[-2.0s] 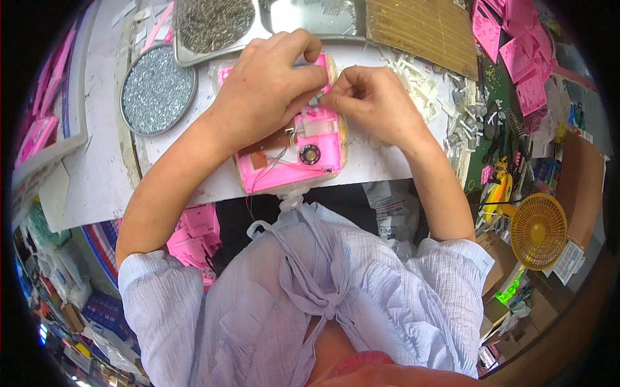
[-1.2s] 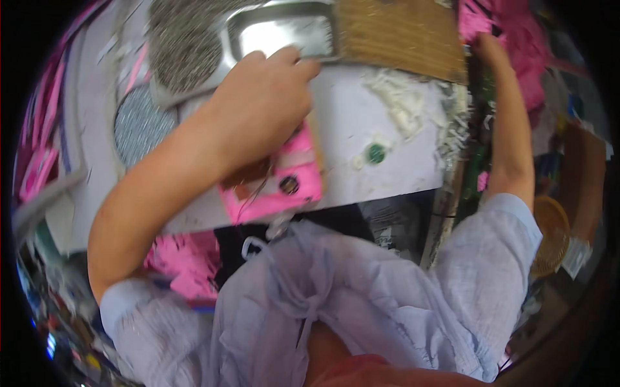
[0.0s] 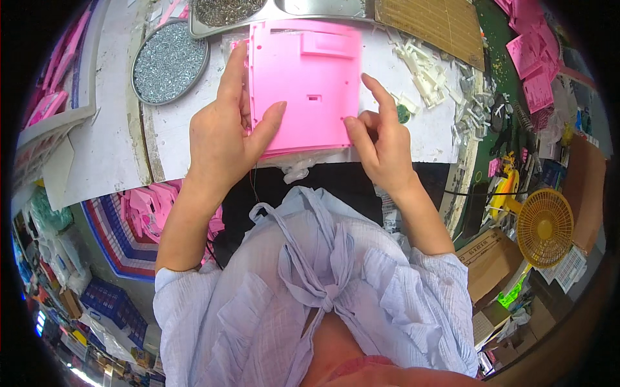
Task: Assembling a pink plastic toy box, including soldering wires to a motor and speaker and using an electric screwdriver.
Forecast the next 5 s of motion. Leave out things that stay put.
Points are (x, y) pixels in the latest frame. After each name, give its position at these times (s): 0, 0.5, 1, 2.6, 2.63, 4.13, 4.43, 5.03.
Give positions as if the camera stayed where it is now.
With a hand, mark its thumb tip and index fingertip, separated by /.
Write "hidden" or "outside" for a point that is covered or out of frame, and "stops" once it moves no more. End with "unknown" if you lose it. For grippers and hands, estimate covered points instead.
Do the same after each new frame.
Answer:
pink plastic back cover: (304, 87) (288, 94) (291, 91) (291, 91) (292, 90) (304, 87) (303, 85) (293, 84)
left hand: (282, 107)/(248, 51) (266, 118)/(235, 73) (222, 106)/(221, 86) (246, 59)/(230, 62) (247, 59)/(231, 62) (325, 86)/(321, 78) (318, 95)/(326, 85) (309, 84)/(307, 78)
right hand: (346, 120)/(367, 77) (334, 122)/(328, 77) (342, 120)/(332, 81) (354, 24)/(340, 26) (355, 25)/(340, 26) (366, 28)/(359, 24) (365, 37)/(357, 29) (335, 32)/(330, 26)

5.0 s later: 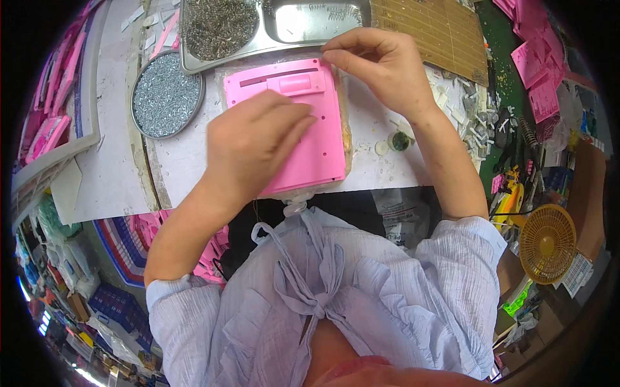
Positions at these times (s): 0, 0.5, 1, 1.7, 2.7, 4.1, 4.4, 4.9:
gray electric screwdriver: hidden hidden hidden hidden (477, 258) (435, 275) (462, 245) (453, 162)
left hand: (302, 122)/(299, 115) (312, 156)/(314, 146) (274, 146)/(277, 128) (151, 99)/(146, 104) (298, 170)/(293, 162) (302, 154)/(295, 151) (304, 156)/(299, 147) (304, 158)/(303, 147)
right hand: (328, 60)/(323, 53) (327, 60)/(324, 50) (398, 54)/(397, 33) unknown

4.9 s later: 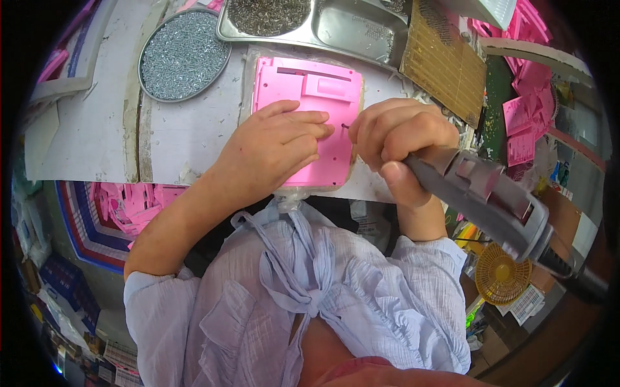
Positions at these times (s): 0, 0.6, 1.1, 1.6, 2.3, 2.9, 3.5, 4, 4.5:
pink plastic back cover: (306, 118) (307, 119) (306, 119) (306, 119) (304, 123) (275, 125) stops
gray electric screwdriver: (470, 192) (476, 69) (500, 206) (489, 127) outside (436, 110) (378, 179) (351, 208) (375, 279)
left hand: (314, 157)/(315, 147) (316, 162)/(316, 149) (300, 155)/(296, 146) (263, 137)/(250, 135) (283, 147)/(270, 151) (269, 135)/(267, 128) (170, 67)/(159, 61) (181, 58)/(171, 61) (260, 168)/(258, 159)
right hand: (378, 162)/(395, 155) (395, 66)/(395, 61) (449, 269)/(431, 203) (419, 119)/(372, 65) (258, 37)/(274, 28) (353, 194)/(299, 100) (268, 210)/(264, 148) (233, 202)/(239, 185) (330, 303)/(302, 226)

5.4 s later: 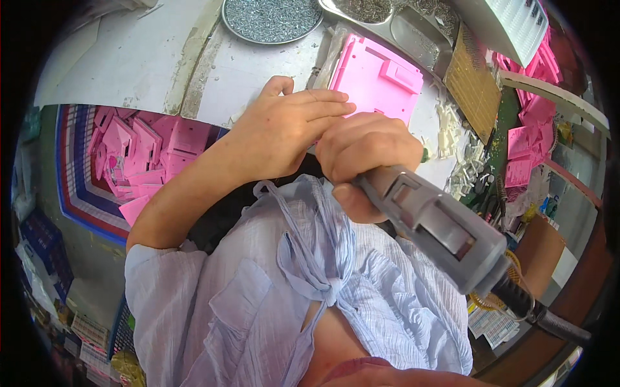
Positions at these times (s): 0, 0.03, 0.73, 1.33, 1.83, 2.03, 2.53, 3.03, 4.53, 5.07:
pink toy housing with circuit board: hidden hidden hidden hidden (104, 158) (128, 195) hidden hidden hidden hidden
pink plastic back cover: (373, 92) (377, 93) (382, 100) (387, 102) (94, 162) (124, 199) hidden hidden hidden hidden
gray electric screwdriver: (431, 223) (431, 225) (522, 159) (510, 177) (551, 197) (548, 167) (544, 138) (557, 61) stops
left hand: (307, 136)/(347, 117) (309, 135)/(347, 117) (364, 132)/(385, 113) (377, 120)/(393, 103) (94, 182)/(93, 182) (119, 204)/(129, 200) unknown
right hand: (335, 187)/(340, 169) (335, 187)/(338, 169) (492, 133)/(490, 107) (469, 156)/(464, 135) (537, 185)/(539, 159) (531, 151)/(530, 124) (525, 133)/(522, 88) (387, 103)/(345, 86) (374, 184)/(373, 169) (324, 166)/(333, 133)

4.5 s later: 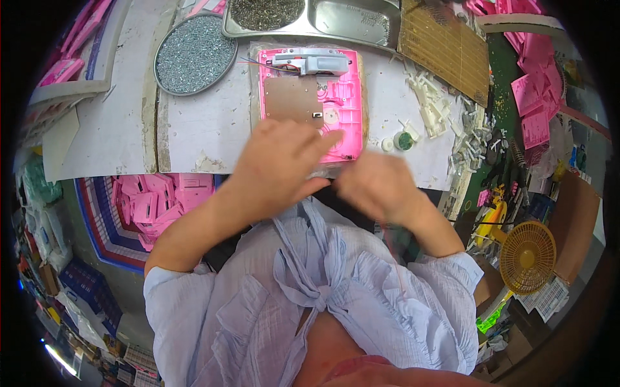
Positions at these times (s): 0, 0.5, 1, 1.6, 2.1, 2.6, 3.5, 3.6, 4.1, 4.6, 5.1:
pink toy housing with circuit board: (310, 103) (312, 103) (313, 98) (313, 113) (306, 120) (304, 113) (306, 108) (303, 103) (300, 99) (318, 115) (308, 120)
small round black speaker: hidden hidden hidden hidden hidden hidden (324, 148) (322, 146) (325, 143) (351, 159) (350, 160)
left hand: (321, 179)/(327, 155) (267, 183)/(257, 188) (277, 174)/(276, 160) (271, 178)/(269, 168) (265, 179)/(264, 169) (259, 174)/(259, 160) (259, 160)/(272, 132) (257, 160)/(271, 130) (258, 160)/(272, 142) (274, 178)/(287, 162) (269, 180)/(272, 164)
right hand: (344, 191)/(333, 177) (291, 183)/(285, 151) (296, 180)/(292, 158) unknown

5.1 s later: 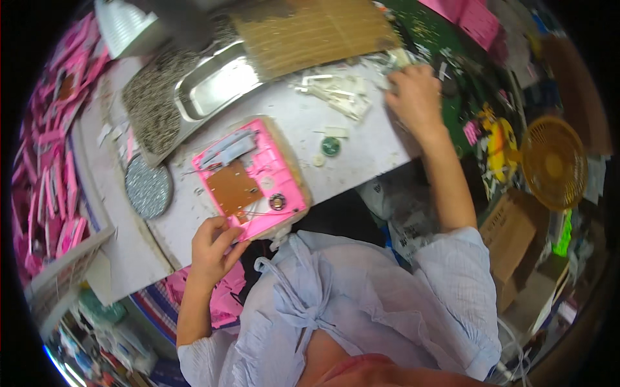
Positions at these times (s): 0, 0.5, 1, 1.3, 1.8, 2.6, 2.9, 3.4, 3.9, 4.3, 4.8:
white plastic latch: hidden hidden (248, 184) (231, 201) (228, 206) (358, 121) (331, 133) (322, 137) (272, 181) stops
small metal coil spring: hidden hidden hidden hidden hidden (342, 123) (304, 139) (295, 144) (260, 185) (260, 185) hidden
left hand: (243, 243)/(235, 232) (202, 82)/(200, 80) (199, 166)/(201, 156) (186, 182)/(193, 179) (195, 198)/(199, 206) (244, 182)/(239, 175) (267, 183)/(264, 177) (273, 177)/(267, 173) (245, 185)/(239, 183) (256, 190)/(249, 185) (266, 200)/(267, 185)
right hand: (391, 90)/(395, 82) (335, 124)/(333, 102) (254, 197)/(254, 181) (239, 211)/(238, 198) (235, 221)/(225, 205) (364, 129)/(339, 107) (339, 143)/(328, 120) (324, 152)/(318, 130) (291, 183)/(281, 172) (291, 182)/(277, 171) (362, 103)/(365, 89)

